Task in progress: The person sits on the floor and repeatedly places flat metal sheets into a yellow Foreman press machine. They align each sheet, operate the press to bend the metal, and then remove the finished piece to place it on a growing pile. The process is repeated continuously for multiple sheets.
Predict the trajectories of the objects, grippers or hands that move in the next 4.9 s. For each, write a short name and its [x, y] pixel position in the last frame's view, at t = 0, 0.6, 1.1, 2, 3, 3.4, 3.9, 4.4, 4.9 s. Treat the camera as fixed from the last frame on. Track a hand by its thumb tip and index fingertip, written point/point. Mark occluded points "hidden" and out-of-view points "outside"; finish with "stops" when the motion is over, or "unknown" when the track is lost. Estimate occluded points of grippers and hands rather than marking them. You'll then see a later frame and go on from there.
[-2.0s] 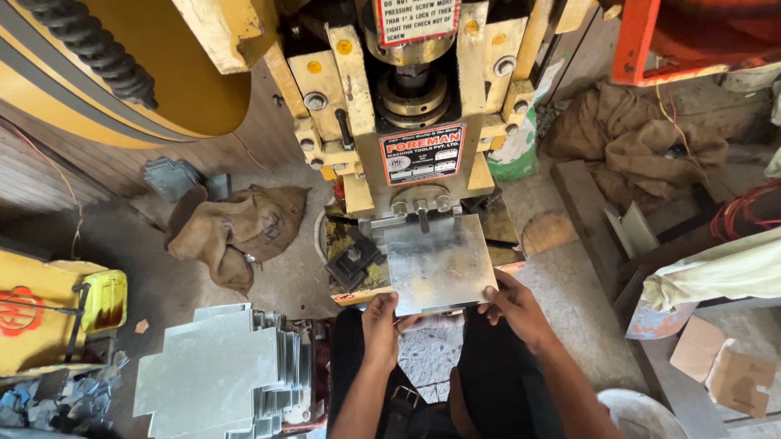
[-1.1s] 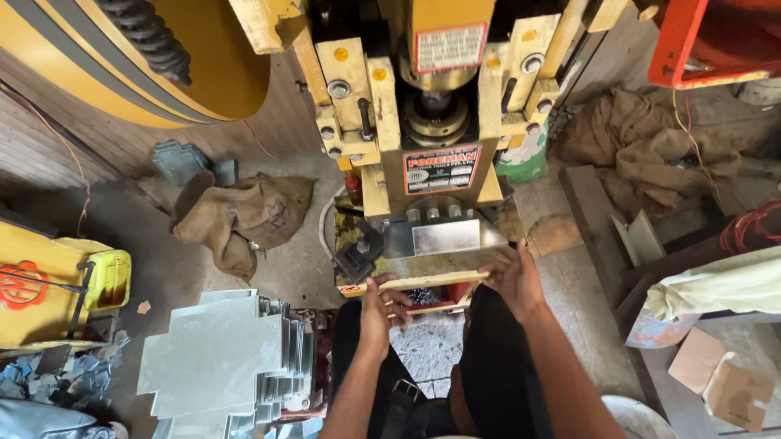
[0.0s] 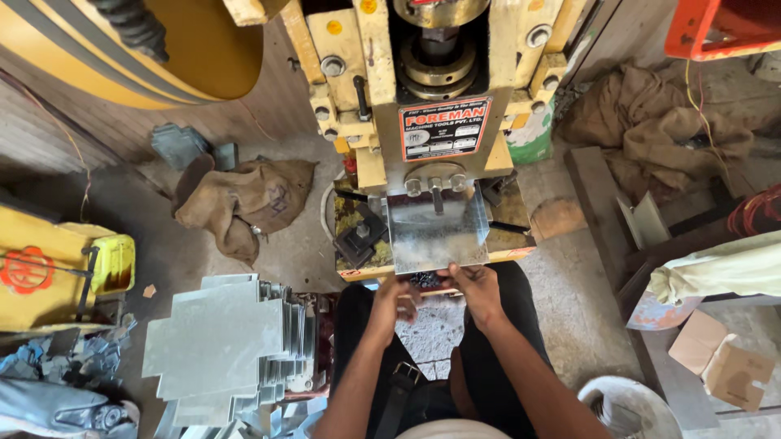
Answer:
notched galvanized metal sheet: [436, 232] [438, 227] [471, 284] [436, 216] [444, 238] [387, 291] hidden hidden hidden
notched galvanized metal sheet: [214, 340] [214, 340] [214, 340] [214, 340] [214, 340] [214, 340] [214, 340] [206, 355] [141, 348]
left hand: [405, 285]/[414, 270] [443, 242]/[450, 254] [435, 296]/[445, 306] [405, 248]/[386, 223] [412, 293]/[394, 260] [432, 348]/[431, 332] [380, 351]/[373, 341] [138, 387]/[87, 410] [136, 382]/[114, 391]
right hand: [452, 266]/[448, 268] [474, 259]/[464, 259] [531, 241]/[487, 243] [466, 241]/[484, 220] [489, 240]/[491, 224] [427, 286]/[434, 265] [328, 351]/[319, 349] [401, 298]/[394, 298] [434, 301]/[427, 296]

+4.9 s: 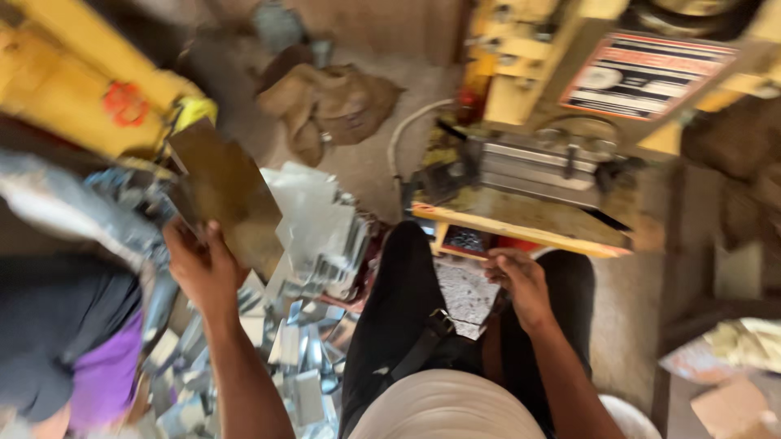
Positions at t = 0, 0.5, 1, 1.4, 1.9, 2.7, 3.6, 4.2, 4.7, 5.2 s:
notched galvanized metal sheet: [226, 201] [506, 248] [537, 216] [534, 213] [548, 198] [542, 249] [562, 222] [534, 210] [540, 206] [573, 207]
left hand: [213, 231]/[194, 231] [464, 227]/[464, 212] [475, 241]/[478, 245] [479, 229]/[480, 225] [457, 215]/[473, 217] [494, 248]/[491, 220] [499, 251]/[499, 235] [473, 234]/[482, 238] [451, 215]/[482, 222] [493, 232]/[506, 224]
right hand: [502, 260]/[493, 253] [560, 286]/[550, 267] [587, 255]/[592, 233] [591, 242]/[585, 229] [627, 233]/[600, 221] [519, 335]/[484, 317] [569, 271]/[551, 258] [579, 257]/[586, 236] [625, 247]/[598, 227] [614, 230]/[610, 221]

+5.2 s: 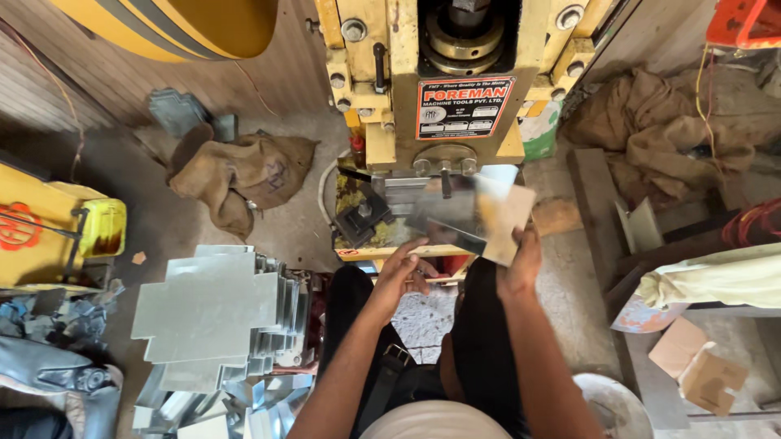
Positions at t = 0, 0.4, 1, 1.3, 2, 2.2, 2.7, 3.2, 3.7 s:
notched galvanized metal sheet: [473, 213] [456, 225] [443, 212] [443, 214] [453, 206] [471, 249] [453, 208] [441, 209] [439, 201]
left hand: [412, 254]/[425, 242] [415, 253]/[416, 240] [407, 238]/[408, 223] [413, 247]/[407, 235] [451, 217]/[453, 236] [453, 263]/[461, 279] [418, 255]/[407, 232] [410, 247]/[390, 222] [406, 233]/[391, 208]
right hand: [514, 225]/[510, 216] [465, 260]/[468, 248] [463, 246]/[454, 252] [463, 248]/[455, 252] [518, 237]/[484, 237] [524, 230]/[489, 224] [488, 235]/[505, 204] [463, 241]/[489, 202] [465, 230]/[489, 205]

